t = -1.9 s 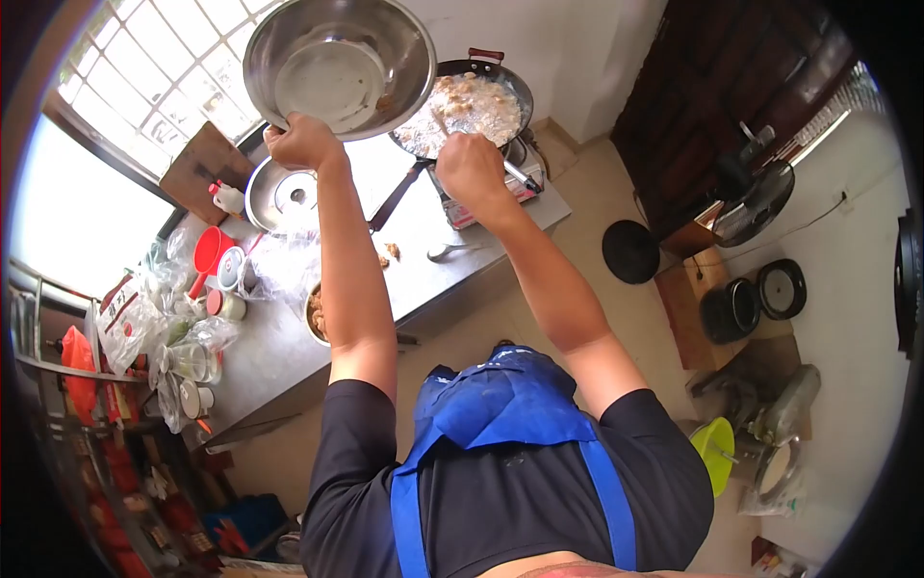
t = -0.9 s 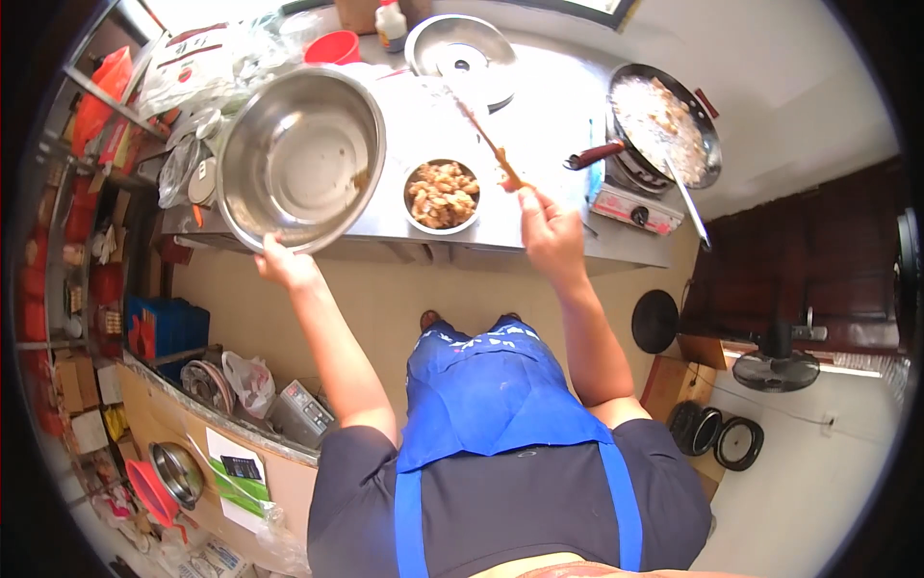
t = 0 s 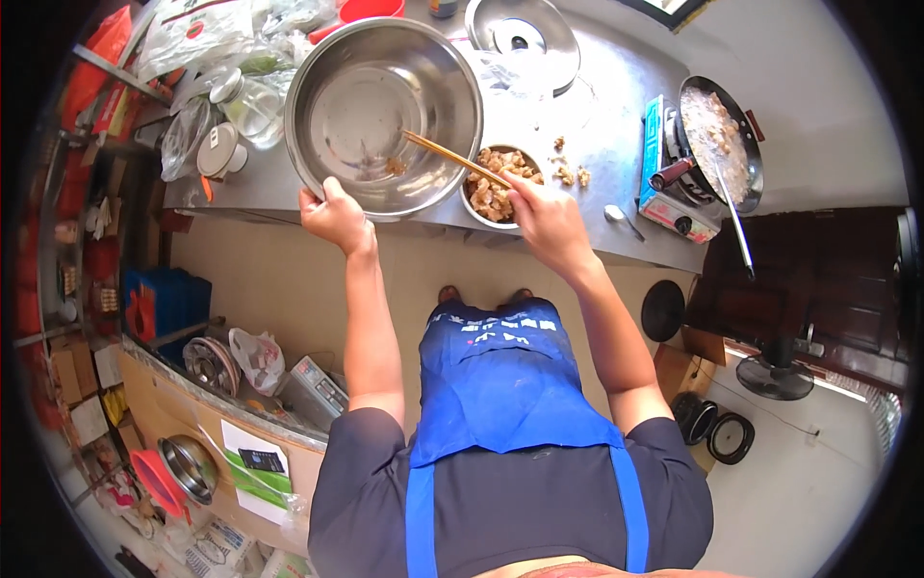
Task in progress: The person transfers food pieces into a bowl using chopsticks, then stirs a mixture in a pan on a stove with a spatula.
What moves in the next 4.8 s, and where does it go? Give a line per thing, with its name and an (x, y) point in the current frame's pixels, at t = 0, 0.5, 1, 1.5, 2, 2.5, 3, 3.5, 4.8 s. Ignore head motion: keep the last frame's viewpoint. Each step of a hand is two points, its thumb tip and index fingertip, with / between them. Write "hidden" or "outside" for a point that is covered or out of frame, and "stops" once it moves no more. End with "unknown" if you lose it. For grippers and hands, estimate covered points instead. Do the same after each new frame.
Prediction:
large steel mixing bowl: (383, 118) (459, 62) (436, 22) (429, 14) (423, 15) (420, 7) (429, 4) (434, 2) outside
pair of wooden chopsticks: (459, 160) (471, 93) (456, 35) (434, 41) (461, 70) (445, 80) (448, 77) (459, 82) (492, 89)
left hand: (330, 183)/(331, 187) (393, 113)/(394, 129) (383, 68)/(383, 85) (383, 59)/(381, 78) (381, 63)/(382, 80) (374, 54)/(379, 75) (383, 48)/(386, 72) (386, 46)/(389, 69) (401, 38)/(403, 61)
right hand: (518, 195)/(513, 177) (493, 106)/(490, 92) (479, 40)/(478, 33) (456, 49)/(454, 42) (466, 99)/(464, 74) (459, 111)/(460, 92) (466, 115)/(466, 95) (468, 125)/(473, 104) (498, 139)/(498, 119)

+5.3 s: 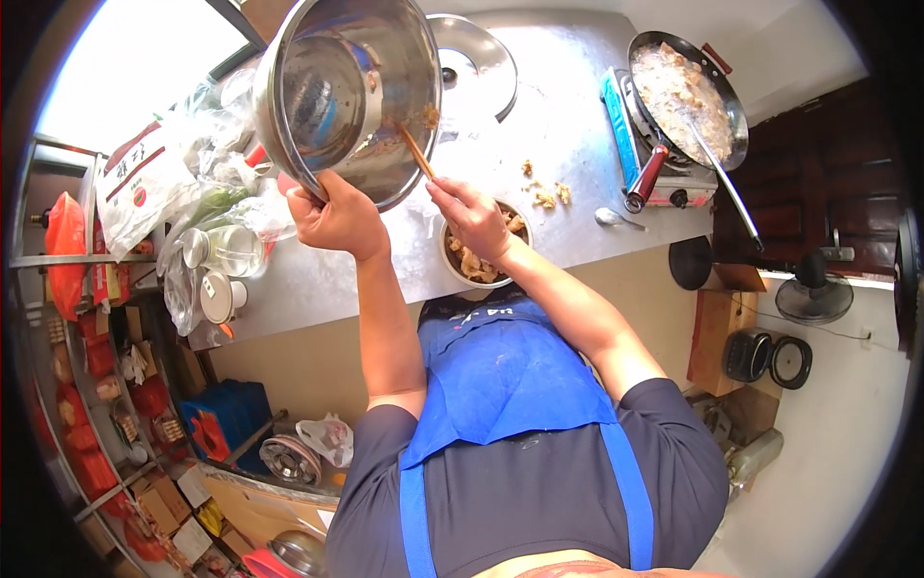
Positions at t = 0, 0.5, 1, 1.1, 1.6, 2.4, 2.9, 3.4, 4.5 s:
large steel mixing bowl: (348, 104) (341, 104) (341, 105) (341, 105) (341, 104) (338, 105) (340, 108) (317, 167) (357, 278)
pair of wooden chopsticks: (420, 158) (421, 156) (431, 151) (431, 151) (444, 152) (457, 160) (459, 157) (504, 162) (483, 246)
left hand: (321, 172)/(333, 191) (315, 179)/(326, 196) (313, 179)/(323, 194) (313, 180)/(324, 195) (313, 179)/(322, 193) (308, 174)/(319, 189) (309, 182)/(315, 187) (290, 259)/(284, 256) (358, 341)/(351, 336)
right hand: (445, 203)/(434, 189) (448, 207)/(434, 190) (459, 202)/(444, 187) (459, 204)/(443, 188) (469, 206)/(453, 188) (477, 213)/(465, 196) (473, 209)/(463, 189) (524, 195)/(522, 179) (546, 254)/(536, 250)

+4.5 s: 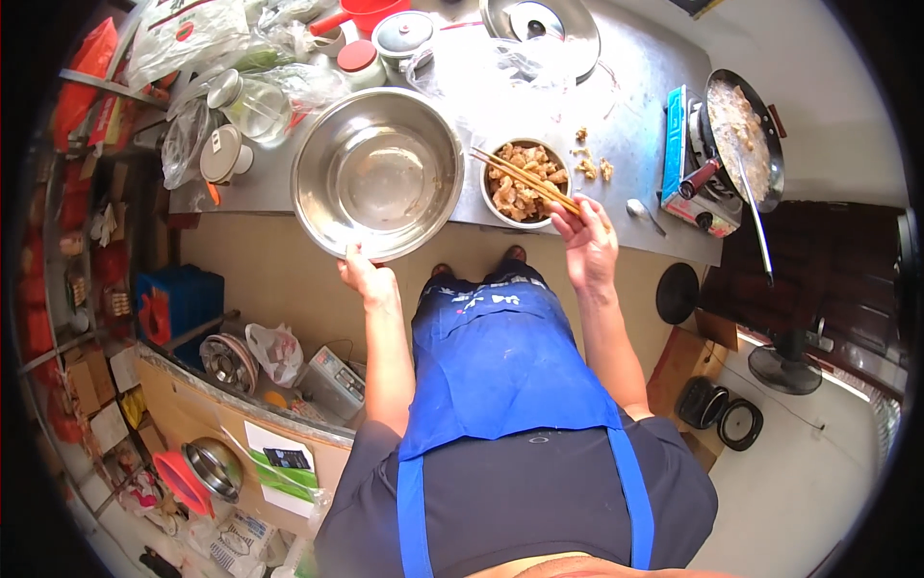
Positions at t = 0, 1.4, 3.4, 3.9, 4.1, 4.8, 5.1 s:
large steel mixing bowl: (378, 175) (383, 146) stops
pair of wooden chopsticks: (525, 181) (542, 149) (551, 153) stops
long-handled metal spatula: (752, 211) (752, 211) (810, 205) (800, 187) (784, 183) (778, 185) (808, 216)
left hand: (356, 240)/(348, 234) (388, 254)/(411, 264) (409, 328)/(426, 338) (407, 336)/(422, 345) (406, 353)/(421, 362) (416, 318)/(427, 324) (419, 319)/(431, 330)
right hand: (589, 206)/(579, 199) (588, 166)/(577, 165) (834, 247)/(832, 255) (824, 207)/(825, 220) (807, 211)/(803, 223) (796, 233)/(801, 236) (839, 263)/(840, 261)

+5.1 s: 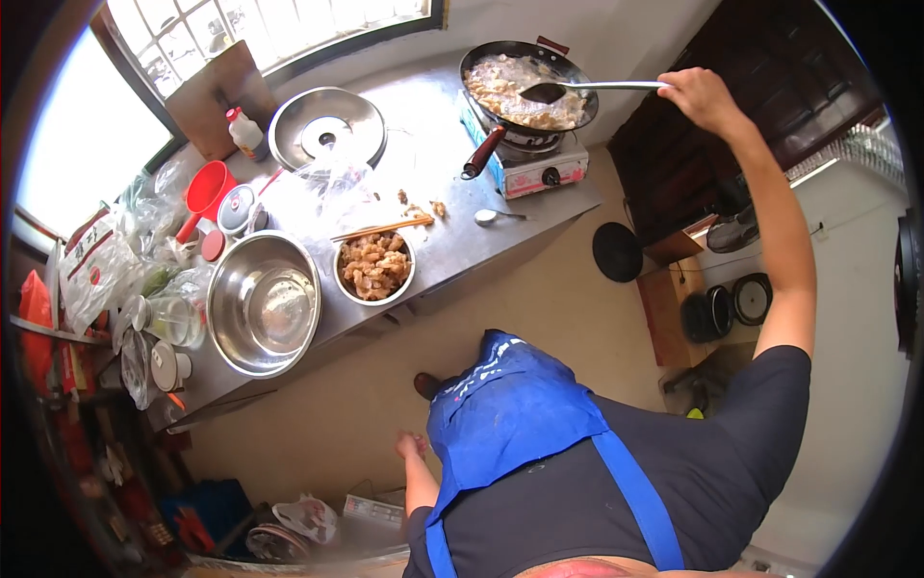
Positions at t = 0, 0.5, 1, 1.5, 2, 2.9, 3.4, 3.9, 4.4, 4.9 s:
long-handled metal spatula: (603, 85) (595, 123) (561, 121) (577, 105) (591, 75) (530, 89) (546, 76) (598, 94) (641, 100) (606, 115)
left hand: (397, 428)/(413, 431) (391, 434)/(409, 437) (396, 438)/(412, 438) (396, 444)/(414, 447) (395, 436)/(414, 440) (412, 445)/(420, 444) (408, 449)/(419, 449) (396, 436)/(415, 440) (394, 434)/(411, 439) (398, 440)/(416, 445)
right hand: (664, 87)/(667, 86) (647, 137)/(653, 132) (595, 144)/(597, 146) (609, 124)/(614, 132) (651, 89)/(653, 89) (585, 74)/(573, 69) (588, 79)/(591, 80) (653, 116)/(648, 105) (699, 107)/(695, 101) (654, 129)/(649, 122)

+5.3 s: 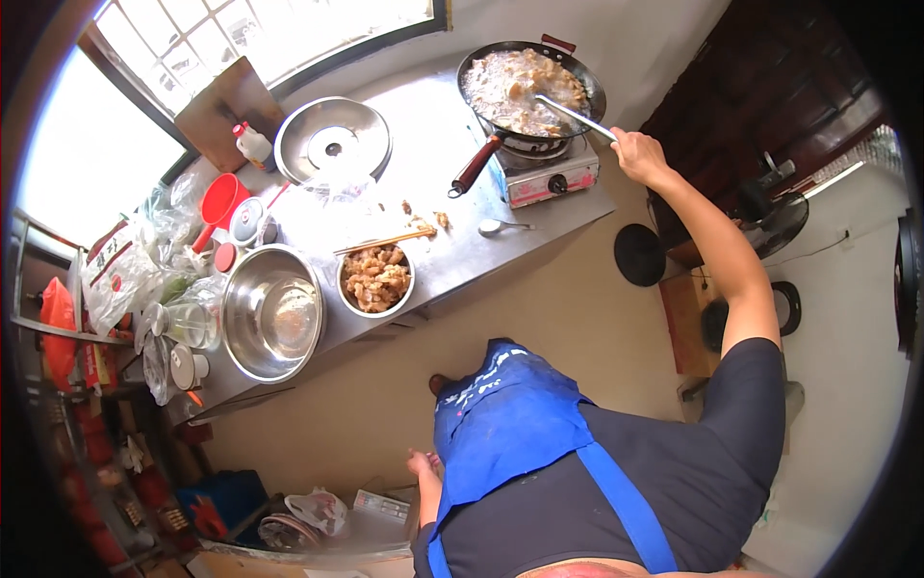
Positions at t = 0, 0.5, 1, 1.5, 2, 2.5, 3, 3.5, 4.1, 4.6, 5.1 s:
long-handled metal spatula: (575, 116) (570, 87) (621, 77) (580, 89) (571, 93) (617, 114) (566, 136) (559, 110) (581, 83) (568, 101) (634, 103)
right hand: (614, 143)/(618, 140) (616, 108)/(621, 118) (654, 89)/(662, 103) (615, 102)/(613, 115) (627, 118)/(632, 121) (686, 118)/(689, 116) (610, 162)/(618, 161) (592, 137)/(603, 144) (612, 102)/(620, 106) (619, 118)/(619, 113) (698, 109)/(697, 102)

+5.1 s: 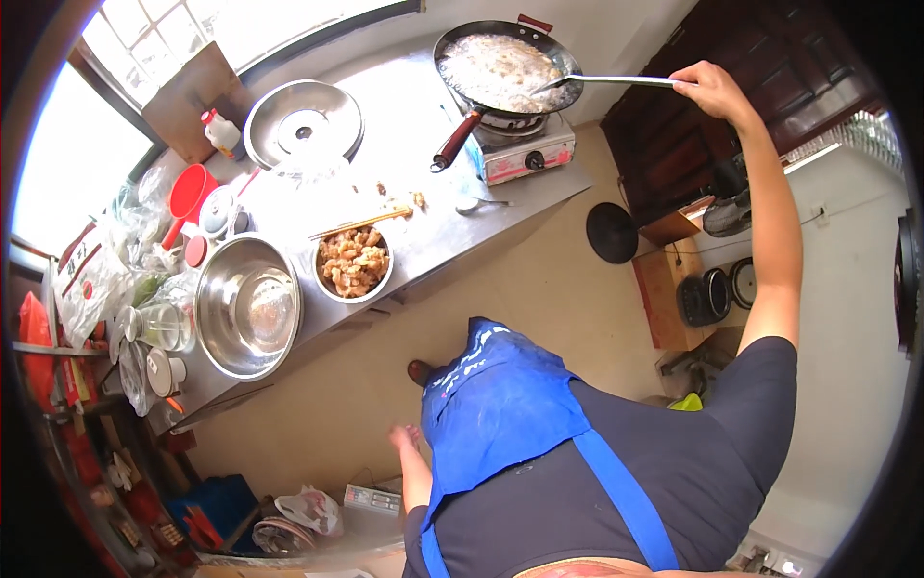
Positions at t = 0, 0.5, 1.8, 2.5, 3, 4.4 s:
long-handled metal spatula: (614, 79) (582, 104) (558, 65) (576, 79) (548, 73) (540, 109)
left hand: (392, 422)/(406, 423) (397, 423)/(413, 426) (396, 432)/(414, 440) (398, 429)/(417, 434) (407, 435)/(420, 447) (393, 434)/(407, 437)
right hand: (677, 86)/(676, 80) (637, 117)/(638, 115) (605, 88)/(607, 95) (609, 88)/(607, 103) (586, 91)/(585, 106) (581, 138)/(592, 141)

